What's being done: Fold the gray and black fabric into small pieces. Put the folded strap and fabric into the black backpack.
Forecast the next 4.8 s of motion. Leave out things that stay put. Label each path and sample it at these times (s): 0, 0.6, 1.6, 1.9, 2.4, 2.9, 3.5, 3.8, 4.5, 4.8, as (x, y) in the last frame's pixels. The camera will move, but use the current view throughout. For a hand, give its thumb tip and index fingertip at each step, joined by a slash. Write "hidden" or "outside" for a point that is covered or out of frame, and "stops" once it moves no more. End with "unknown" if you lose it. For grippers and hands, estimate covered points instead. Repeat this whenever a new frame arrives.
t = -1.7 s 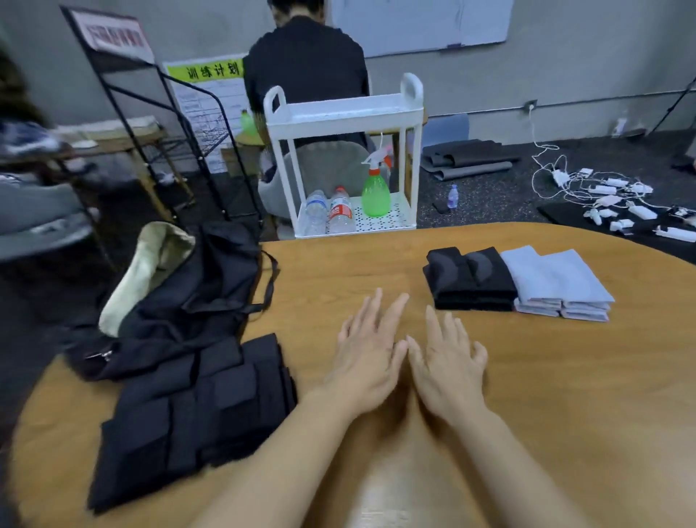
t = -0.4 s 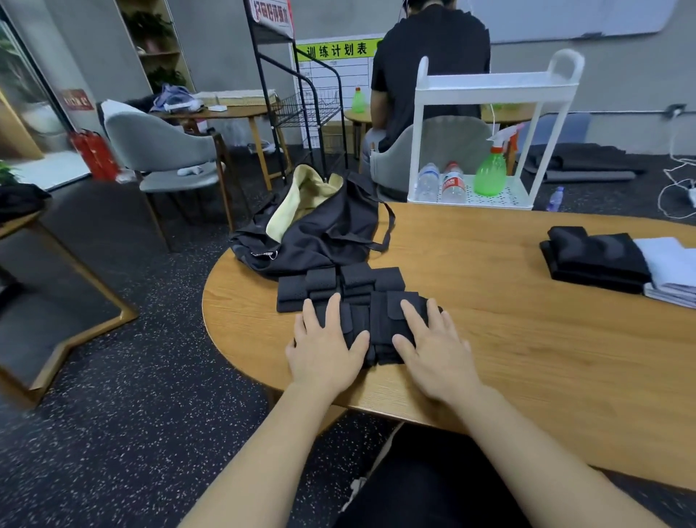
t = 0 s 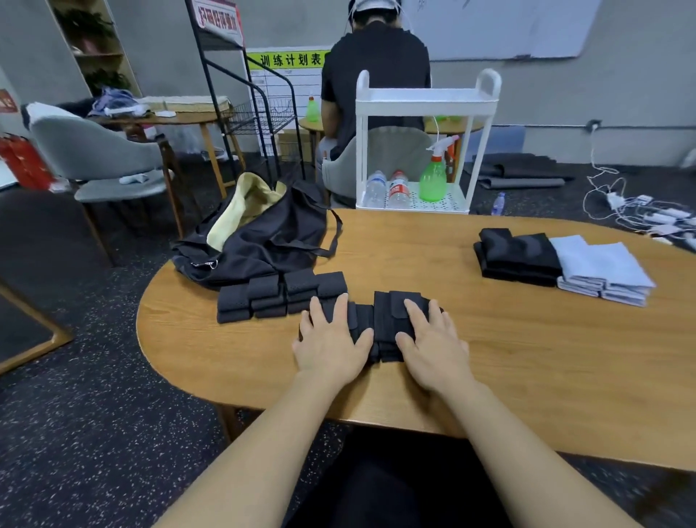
stack of wide black folded wraps: (340, 331) (444, 310) (515, 290) stops
stack of wide black folded wraps: (406, 324) (513, 317) (582, 312) (592, 307) stops
small folded black strap: (233, 298) (233, 298) (233, 298) (233, 298) (242, 297) (250, 296) (351, 302) (406, 308) (488, 306) (490, 301)
small folded black strap: (264, 287) (264, 287) (264, 287) (264, 287) (264, 287) (278, 286) (382, 300) (440, 311) (527, 317) (528, 314)
small folded black strap: (300, 281) (300, 281) (300, 281) (300, 281) (300, 281) (313, 284) (418, 303) (478, 317) (571, 334) (570, 331)
pair of stacked folded black straps: (331, 285) (331, 285) (331, 285) (331, 285) (331, 285) (344, 290) (454, 317) (518, 336) (620, 361) (621, 358)
left hand: (371, 324)/(344, 290) (478, 308)/(453, 274) (540, 274)/(519, 246) (474, 268)/(455, 235) (286, 304)/(268, 255) (284, 310)/(283, 279) (388, 326)/(394, 292) (441, 336)/(450, 303) (526, 340)/(539, 307) (524, 337)/(541, 301)
right hand: (404, 330)/(410, 298) (512, 319)/(521, 289) (585, 301)/(593, 277) (484, 284)/(493, 260) (306, 291)/(311, 248) (309, 317)/(309, 280) (416, 337)/(420, 297) (474, 353)/(480, 310) (547, 381)/(570, 338) (552, 391)/(576, 343)

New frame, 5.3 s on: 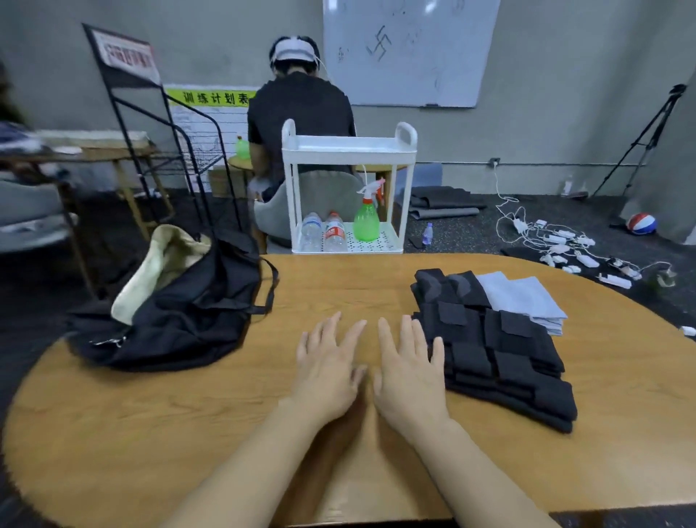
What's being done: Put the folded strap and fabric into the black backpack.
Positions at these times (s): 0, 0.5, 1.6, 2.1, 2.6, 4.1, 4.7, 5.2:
black backpack with pale yellow lining: (174, 303) (174, 303) (254, 321) (309, 335) (310, 350) (309, 350) (320, 344) (324, 345)
left hand: (367, 355)/(365, 310) (192, 316)/(161, 273) (251, 382)/(227, 307) (296, 321)/(276, 276) (259, 295)/(256, 254) (247, 300)/(259, 262) (278, 305)/(283, 282) (289, 302)/(292, 284)
right hand: (384, 405)/(390, 348) (213, 332)/(215, 278) (269, 362)/(288, 342) (329, 364)/(339, 341) (333, 314)/(331, 271) (300, 318)/(306, 299) (428, 381)/(436, 346) (435, 358)/(426, 336)

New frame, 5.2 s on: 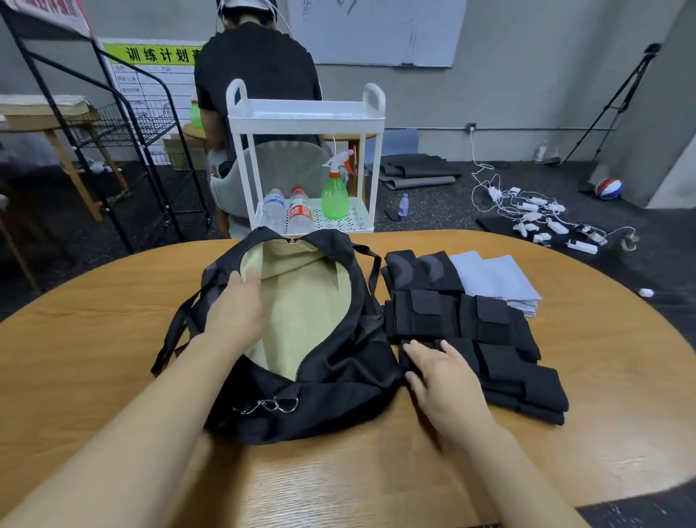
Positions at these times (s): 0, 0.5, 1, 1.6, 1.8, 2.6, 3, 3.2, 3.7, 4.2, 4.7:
black backpack with pale yellow lining: (296, 335) (297, 338) (280, 336) (283, 326) (286, 329) (283, 337) (292, 336) (294, 338) (283, 342) (279, 327) (277, 331)
small folded black strap: (420, 351) (406, 322) (284, 311) (270, 284) (271, 281) stops
small folded black strap: (418, 370) (418, 370) (418, 370) (418, 370) (418, 370) (414, 364) (412, 361) (415, 361) (306, 302) (299, 280) (298, 275)
left hand: (245, 302)/(250, 279) (240, 303)/(249, 275) (239, 308)/(249, 263) (233, 299)/(241, 256) (233, 297)/(240, 254) (235, 303)/(243, 261) (240, 307)/(245, 266) (240, 308)/(248, 267) (240, 308)/(249, 262) stops
right hand: (409, 358)/(400, 333) (403, 336)/(396, 312) (290, 322)/(278, 313) (262, 295)/(263, 269) (265, 306)/(264, 272) (360, 326)/(353, 322) (426, 394)/(418, 388) (429, 392)/(418, 389) (311, 334)/(302, 316) (296, 290)/(296, 264) (295, 293)/(292, 260)

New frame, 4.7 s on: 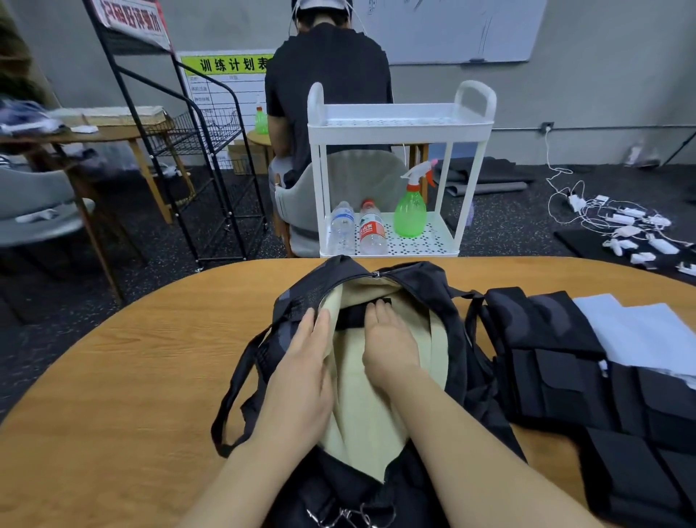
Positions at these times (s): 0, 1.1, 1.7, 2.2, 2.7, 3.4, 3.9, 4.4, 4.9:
black backpack with pale yellow lining: (368, 401) (375, 395) (383, 406) (381, 403) (382, 396) (378, 405) (384, 394) stops
small folded black strap: (633, 466) (621, 464) (463, 372) (422, 309) (414, 303) (414, 309) stops
small folded black strap: (632, 494) (632, 494) (632, 494) (632, 494) (632, 494) (632, 494) (632, 494) (558, 471) (551, 466)
small folded black strap: outside outside outside outside outside outside outside (564, 515) (563, 499)
small folded black strap: (683, 479) (683, 479) (683, 479) (683, 479) (683, 479) (683, 479) (651, 472) (618, 464) (640, 478)
left hand: (319, 357)/(328, 303) (325, 377)/(344, 323) (332, 375)/(346, 324) (335, 372)/(354, 308) (330, 363)/(340, 299) (335, 366)/(349, 307) (337, 371)/(350, 320) (330, 372)/(346, 317) (330, 373)/(345, 320)
right hand: (376, 336)/(373, 294) (615, 504)/(616, 467) (474, 426)/(472, 381) (419, 332)/(421, 320) (403, 327)/(410, 291) (406, 345)/(409, 311) (676, 477)/outside (601, 480)/(628, 433) (553, 524)/(567, 493)

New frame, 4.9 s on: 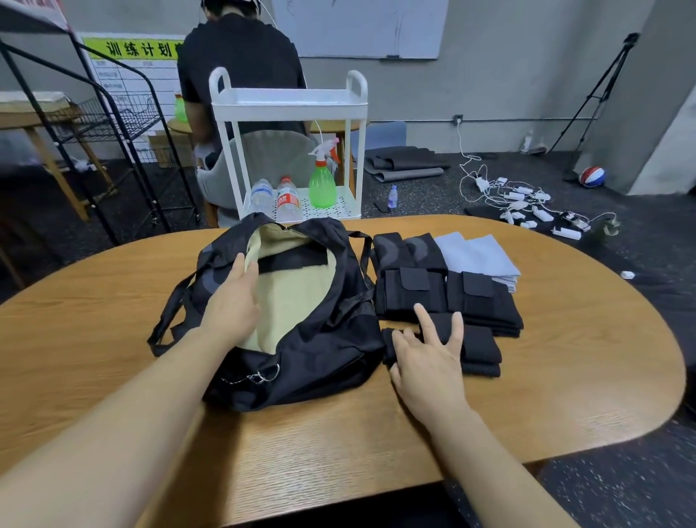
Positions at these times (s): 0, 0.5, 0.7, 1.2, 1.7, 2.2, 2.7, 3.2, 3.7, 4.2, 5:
small folded black strap: (401, 341) (313, 298) (276, 297) (267, 283) stops
small folded black strap: (404, 356) (407, 350) (407, 350) (407, 350) (407, 350) (403, 347) (399, 343) (405, 341) (305, 284) (295, 284) (290, 280)
left hand: (239, 298)/(251, 259) (235, 299)/(246, 246) (231, 295)/(242, 246) (229, 294)/(235, 248) (229, 295)/(236, 252) (237, 301)/(246, 258) (240, 304)/(248, 259) (239, 306)/(252, 278) (234, 300)/(246, 260) (233, 297)/(241, 254) (242, 308)/(247, 265)
right hand: (399, 374)/(407, 352) (325, 323)/(319, 305) (285, 326)/(279, 312) (258, 294)/(260, 264) (265, 297)/(263, 265) (382, 346)/(376, 326) (405, 359)/(400, 339) (415, 347)/(402, 353) (323, 294)/(314, 291) (301, 303)/(295, 274) (314, 286)/(307, 259)

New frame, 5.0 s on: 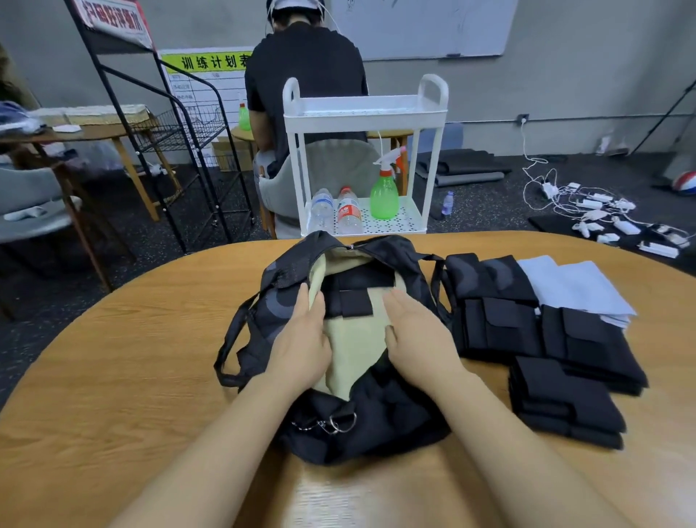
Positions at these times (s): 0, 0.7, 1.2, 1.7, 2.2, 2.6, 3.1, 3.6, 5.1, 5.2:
small folded black strap: (543, 380) (510, 383) (506, 368) (388, 299) stops
small folded black strap: (543, 408) (543, 408) (543, 408) (543, 408) (543, 408) (543, 408) (524, 406) (511, 404) (329, 329) (327, 332)
pair of stacked folded black straps: (595, 412) (563, 410) (557, 406) (551, 402) stops
left hand: (312, 335)/(317, 288) (313, 337)/(320, 297) (315, 339)/(321, 296) (318, 337)/(319, 286) (310, 338)/(311, 284) (307, 339)/(309, 285) (315, 336)/(312, 287) (314, 350)/(308, 292) (299, 353)/(306, 290) (299, 353)/(304, 289)
right hand: (392, 318)/(383, 286) (505, 396)/(512, 357) (511, 394)/(506, 365) (382, 301)/(377, 308) (395, 311)/(391, 284) (395, 311)/(388, 275) (464, 383)/(461, 355) (497, 430)/(502, 421) (326, 353)/(326, 341) (336, 344)/(330, 337)

